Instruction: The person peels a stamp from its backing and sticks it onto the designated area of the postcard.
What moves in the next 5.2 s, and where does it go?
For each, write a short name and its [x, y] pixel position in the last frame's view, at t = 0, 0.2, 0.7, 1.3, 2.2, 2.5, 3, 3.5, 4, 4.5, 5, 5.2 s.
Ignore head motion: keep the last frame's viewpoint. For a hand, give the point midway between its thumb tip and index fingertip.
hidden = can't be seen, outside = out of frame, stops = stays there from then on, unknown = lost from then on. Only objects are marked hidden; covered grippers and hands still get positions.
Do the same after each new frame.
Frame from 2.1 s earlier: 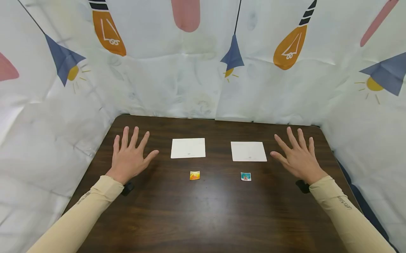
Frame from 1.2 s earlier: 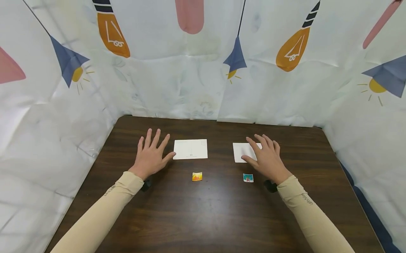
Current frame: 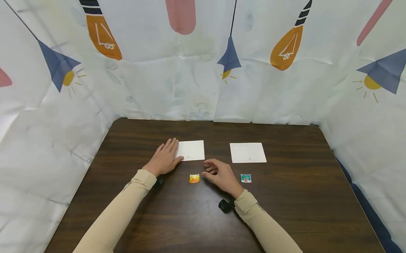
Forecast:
orange and yellow stamp: [195, 179] [195, 179] [195, 179] [195, 179] [196, 180] [197, 181] [197, 183] [199, 180] [203, 178] [205, 175] stops
right hand: [197, 170] [193, 170] [188, 176] [187, 179] [187, 183] [188, 183] [191, 184] [194, 180] [196, 177] [199, 173] stops

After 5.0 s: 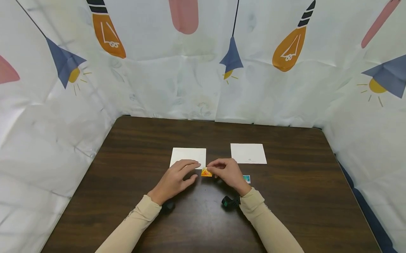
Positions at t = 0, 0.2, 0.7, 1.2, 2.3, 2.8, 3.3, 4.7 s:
left hand: [192, 174] [193, 176] [197, 180] [199, 181] [201, 183] [201, 178] [202, 175] [199, 174]
right hand: [200, 170] [201, 170] [201, 171] [201, 173] [207, 176] [207, 176] [207, 173] [204, 173]

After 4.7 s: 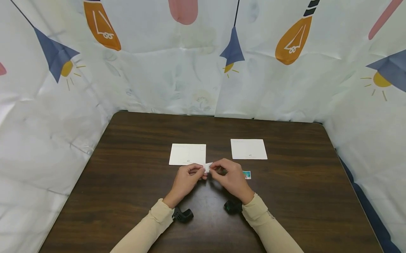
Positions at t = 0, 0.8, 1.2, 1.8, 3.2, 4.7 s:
small white backing paper: hidden hidden [208, 169] [213, 166] [215, 168] [207, 185]
right hand: [204, 171] [201, 172] [204, 171] [210, 166] [212, 168] [206, 182]

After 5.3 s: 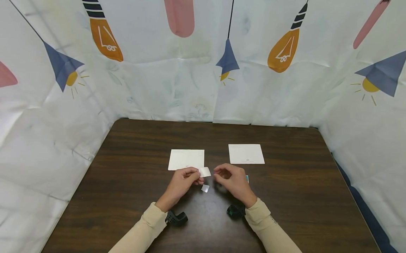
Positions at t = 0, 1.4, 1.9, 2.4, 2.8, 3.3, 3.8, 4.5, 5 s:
orange and yellow stamp: [205, 172] [206, 177] [205, 175] [203, 170] [201, 166] [201, 161] [199, 157] [198, 152] [198, 151]
left hand: [195, 176] [197, 179] [194, 179] [184, 168] [177, 161] [172, 157] [170, 157] [171, 160] unknown
right hand: [208, 175] [203, 182] [202, 179] [201, 172] [200, 168] [199, 162] [196, 156] [195, 151] [195, 151]

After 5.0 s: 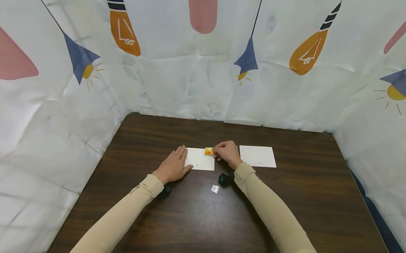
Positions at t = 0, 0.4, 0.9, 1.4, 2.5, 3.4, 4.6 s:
right hand: [206, 151] [206, 152] [206, 152] [206, 152] [206, 154] [203, 151] [195, 164]

